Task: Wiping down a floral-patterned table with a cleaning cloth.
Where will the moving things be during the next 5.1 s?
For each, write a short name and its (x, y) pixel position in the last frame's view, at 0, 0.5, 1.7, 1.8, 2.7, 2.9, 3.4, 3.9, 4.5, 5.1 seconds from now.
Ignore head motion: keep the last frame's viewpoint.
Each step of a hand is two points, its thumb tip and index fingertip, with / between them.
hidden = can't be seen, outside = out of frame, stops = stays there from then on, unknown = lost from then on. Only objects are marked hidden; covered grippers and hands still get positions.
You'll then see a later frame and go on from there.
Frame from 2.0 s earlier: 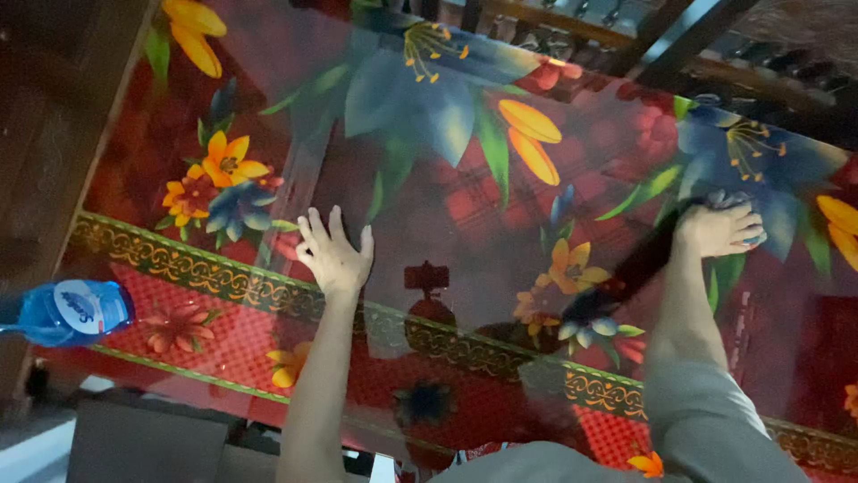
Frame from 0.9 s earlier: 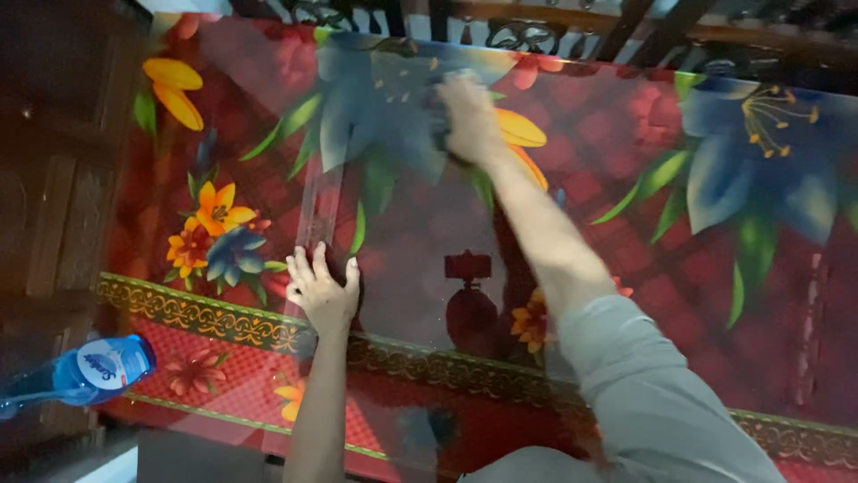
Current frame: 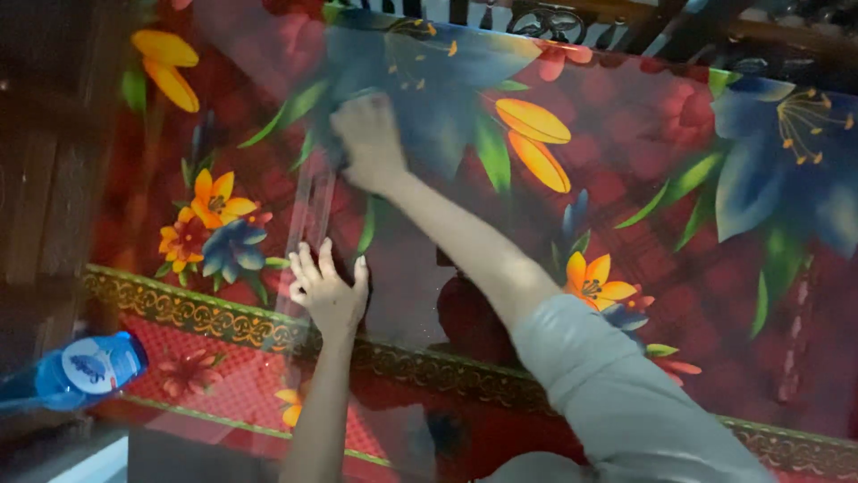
multicolored checkered cleaning cloth: (359, 118) (574, 37) (467, 88) (499, 78) (592, 140) (447, 143) (611, 166) (629, 214) (482, 220) (678, 205)
left hand: (360, 260)/(324, 241) (350, 261)/(314, 243) (351, 255)/(316, 236) (348, 255)/(313, 236) (344, 255)/(309, 237) (342, 257)/(309, 237) (339, 257)/(306, 238) (342, 260)/(307, 243) (338, 259)/(308, 242) (704, 238)/(697, 185)
right hand: (348, 166)/(334, 119) (567, 49)/(567, 25) (441, 103)/(452, 90) (476, 102)/(486, 92) (566, 151)/(594, 130) (427, 168)/(434, 140) (604, 188)/(617, 162) (604, 213)/(628, 204) (767, 356)/(807, 367) (753, 366)/(786, 381)

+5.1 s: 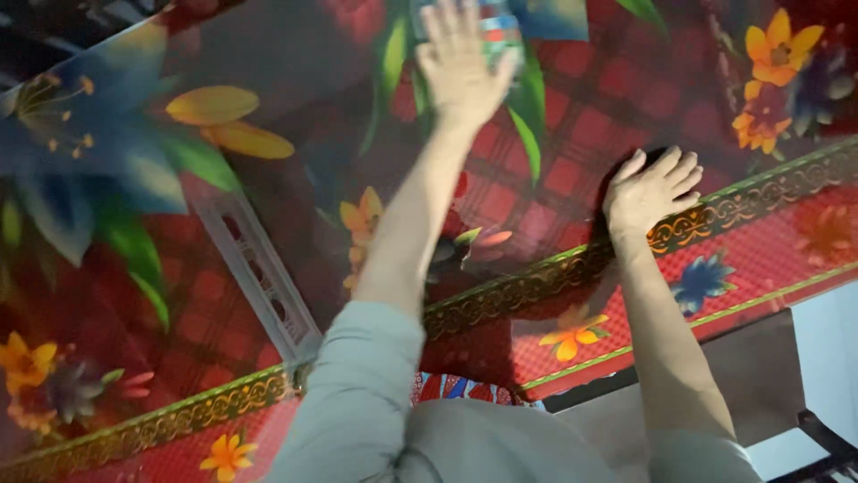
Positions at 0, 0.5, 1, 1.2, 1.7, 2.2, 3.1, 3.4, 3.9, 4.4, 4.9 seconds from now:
multicolored checkered cleaning cloth: (480, 30) (416, 94) (294, 156) (421, 89) (540, 79) (328, 188) (579, 102) (456, 164) (320, 280) (590, 116) (499, 157)
left hand: (509, 53)/outside (410, 120)/(391, 74) (306, 178)/(266, 142) (454, 117)/(414, 67) (547, 112)/(540, 60) (339, 216)/(309, 184) (596, 130)/(586, 78) (465, 203)/(450, 155) (341, 302)/(306, 276) (615, 153)/(604, 98) (509, 196)/(496, 148)
right hand: (640, 153)/(680, 147) (648, 151)/(685, 150) (647, 145)/(689, 141) (642, 146)/(681, 141) (645, 150)/(686, 145) (636, 151)/(676, 149) (645, 153)/(686, 148) (649, 147)/(689, 143) (646, 149)/(686, 144) (662, 157)/(705, 151) (663, 143)/(704, 137)

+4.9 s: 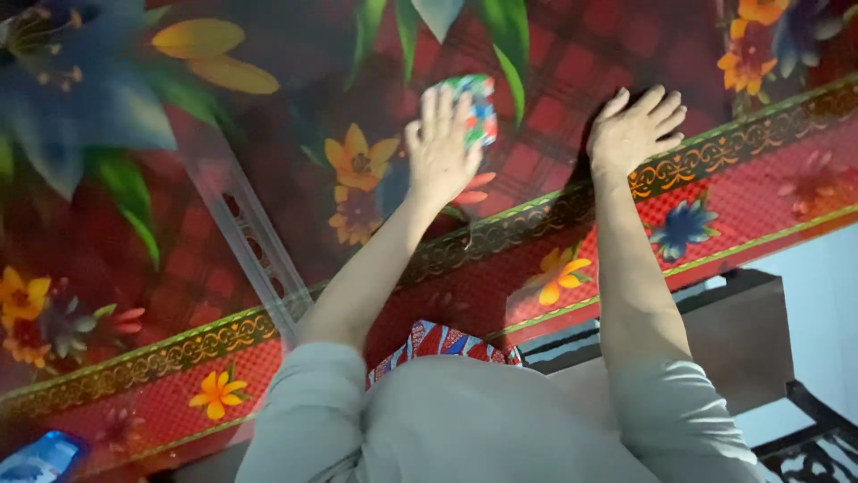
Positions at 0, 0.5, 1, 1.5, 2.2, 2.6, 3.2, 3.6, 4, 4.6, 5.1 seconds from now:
multicolored checkered cleaning cloth: (466, 110) (333, 251) (565, 87) (514, 131) (320, 243) (471, 163) (377, 156) (356, 169) (578, 68) (392, 156) (472, 120)
left hand: (476, 146)/(461, 94) (352, 273)/(322, 243) (582, 123)/(572, 66) (520, 164)/(512, 113) (353, 247)/(309, 235) (497, 199)/(462, 155) (284, 299)/(249, 311) (282, 296)/(247, 306) (276, 294)/(245, 303) (286, 292)/(254, 303) (284, 292)/(252, 300)
right hand: (625, 93)/(664, 86) (618, 90)/(658, 82) (628, 98)/(669, 91) (620, 102)/(659, 96) (604, 94)/(641, 86) (591, 107)/(631, 100) (349, 190)/(342, 153) (348, 198)/(330, 171) (564, 81)/(571, 47) (357, 187)/(358, 157) (461, 140)/(460, 118)

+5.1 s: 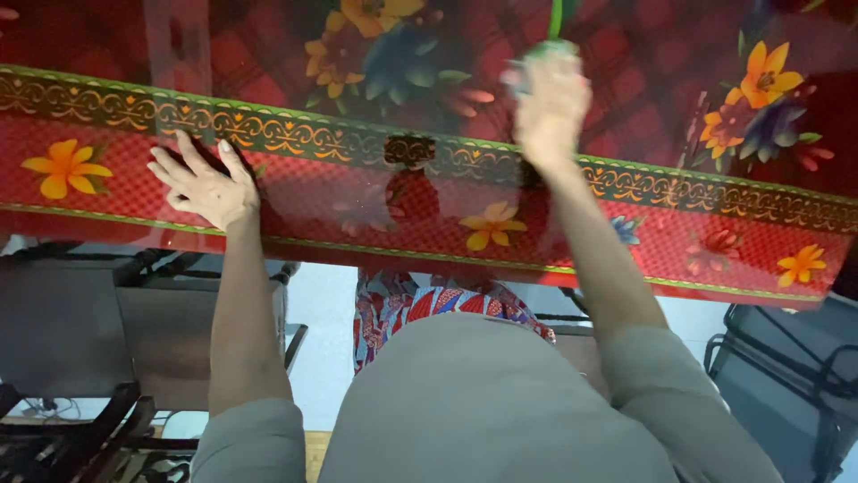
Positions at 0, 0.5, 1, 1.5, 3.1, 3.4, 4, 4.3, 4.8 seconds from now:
multicolored checkered cleaning cloth: (543, 74) (661, 135) (358, 74) (436, 72) hidden (473, 157) (478, 139) (480, 131) (483, 118)
left hand: (225, 142)/(175, 132) (235, 143)/(183, 135) (240, 151)/(191, 142) (239, 145)/(193, 135) (245, 139)/(199, 133) (231, 151)/(188, 146) (245, 125)/(198, 117) (245, 129)/(192, 123) (242, 123)/(184, 114)
right hand: (520, 88)/(532, 63) (645, 123)/(681, 113) (319, 101)/(319, 56) (418, 117)/(412, 70) (483, 112)/(484, 70) (448, 179)/(448, 143) unknown

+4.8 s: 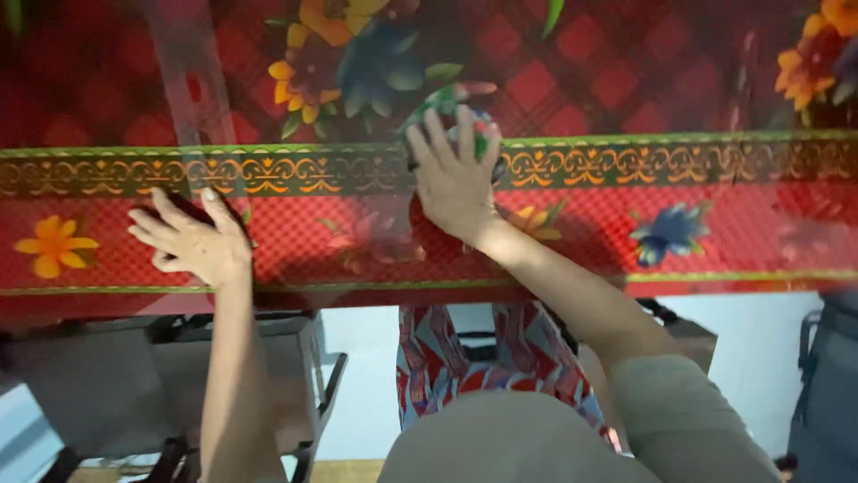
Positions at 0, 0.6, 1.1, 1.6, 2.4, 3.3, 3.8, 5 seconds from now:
multicolored checkered cleaning cloth: (452, 134) outside (502, 107) (464, 57) (457, 133) outside (425, 162) (458, 155)
left hand: (202, 190)/(146, 194) (226, 112)/(171, 105) (379, 142)/(327, 109) (522, 94)/(509, 25) (495, 148)/(465, 97) outside (427, 164)/(410, 113) (465, 155)/(435, 108)
right hand: (437, 165)/(435, 119) (611, 10)/outside (491, 141)/(479, 104) (553, 14)/outside (461, 82)/(453, 66) (470, 82)/(463, 72) (481, 86)/(471, 77) (505, 72)/(496, 62)

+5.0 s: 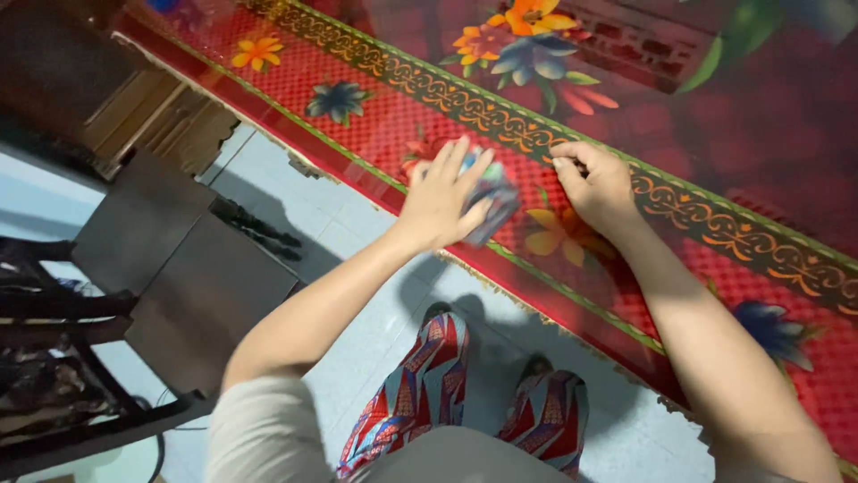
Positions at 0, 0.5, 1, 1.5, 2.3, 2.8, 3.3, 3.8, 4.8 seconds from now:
multicolored checkered cleaning cloth: (480, 197) (441, 59) (488, 84) (394, 148) (392, 144) (464, 193) (396, 64) (510, 137) (735, 160)
left hand: (486, 202)/(487, 147) (447, 59)/(433, 24) (505, 95)/(494, 48) (396, 157)/(391, 119) (390, 149)/(368, 109) (459, 195)/(455, 148) (399, 66)/(383, 36) (523, 145)/(496, 94) (569, 83)/(565, 87)
right hand: (559, 161)/(556, 152) (549, 157)/(547, 148) (528, 184)/(540, 129) (546, 176)/(548, 161) (550, 164)/(555, 160) (559, 173)/(562, 164) (553, 176)/(555, 169) (590, 149)/(615, 119) (684, 118)/(726, 140)

